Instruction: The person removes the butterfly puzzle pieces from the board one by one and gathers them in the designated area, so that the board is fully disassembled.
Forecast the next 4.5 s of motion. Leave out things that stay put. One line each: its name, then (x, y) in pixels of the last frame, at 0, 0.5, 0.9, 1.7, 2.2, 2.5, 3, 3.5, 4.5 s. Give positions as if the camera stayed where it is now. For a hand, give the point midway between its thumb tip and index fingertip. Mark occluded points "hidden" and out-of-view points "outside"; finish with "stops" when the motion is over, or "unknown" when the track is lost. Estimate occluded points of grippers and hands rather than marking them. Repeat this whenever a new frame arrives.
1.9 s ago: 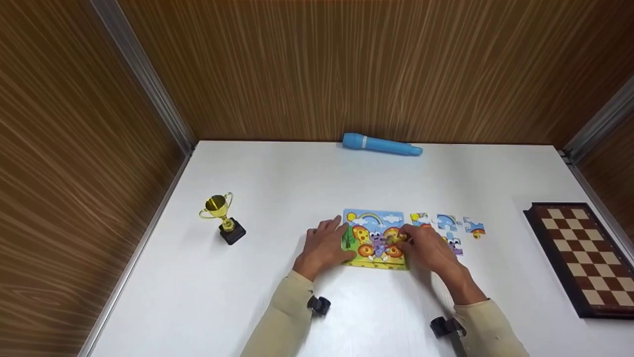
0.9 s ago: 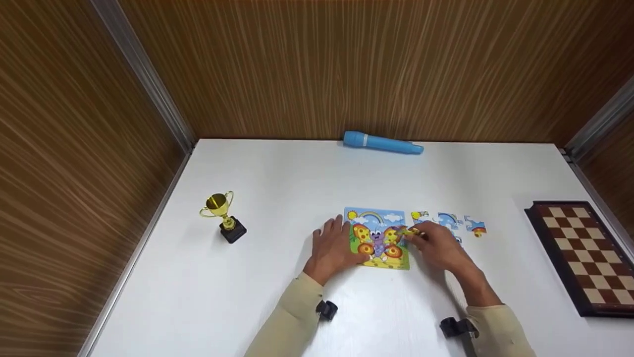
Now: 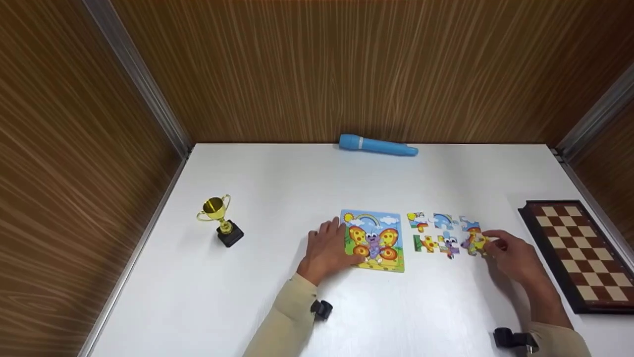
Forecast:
green corner puzzle piece: (360, 254) (360, 254) (360, 254) (360, 254) (354, 253) (353, 253) (354, 250) (367, 249) (428, 275)
right hand: (487, 234) (480, 234) (425, 230) (362, 246) (364, 248) (364, 252) (364, 249) (377, 234) (431, 260)

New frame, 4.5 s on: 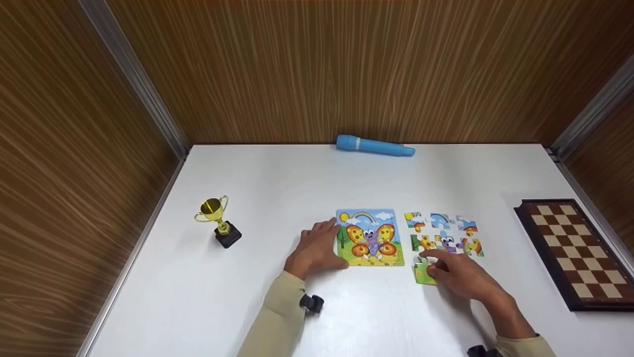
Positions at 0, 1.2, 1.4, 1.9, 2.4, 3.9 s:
right hand: (428, 259) (381, 245) (376, 247) (376, 249) (376, 246) (380, 247)

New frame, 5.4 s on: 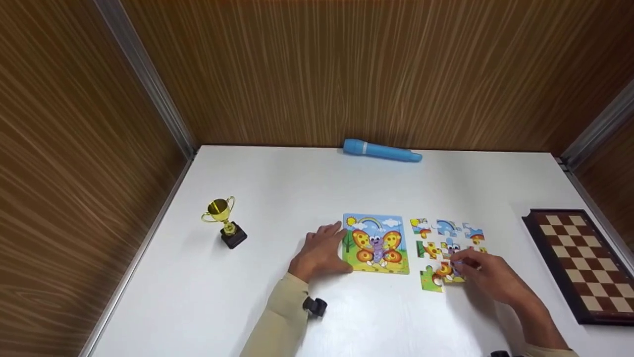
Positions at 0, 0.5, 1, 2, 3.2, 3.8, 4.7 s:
puzzle piece with purple butterfly body: (453, 271) (458, 280) (463, 281) stops
corner puzzle piece with orange wing: (394, 260) (394, 260) (394, 260) (392, 258) (394, 257) (413, 253) (474, 269)
right hand: (458, 260) (466, 270) (443, 255) (396, 253) (400, 253) (415, 243) (475, 254)

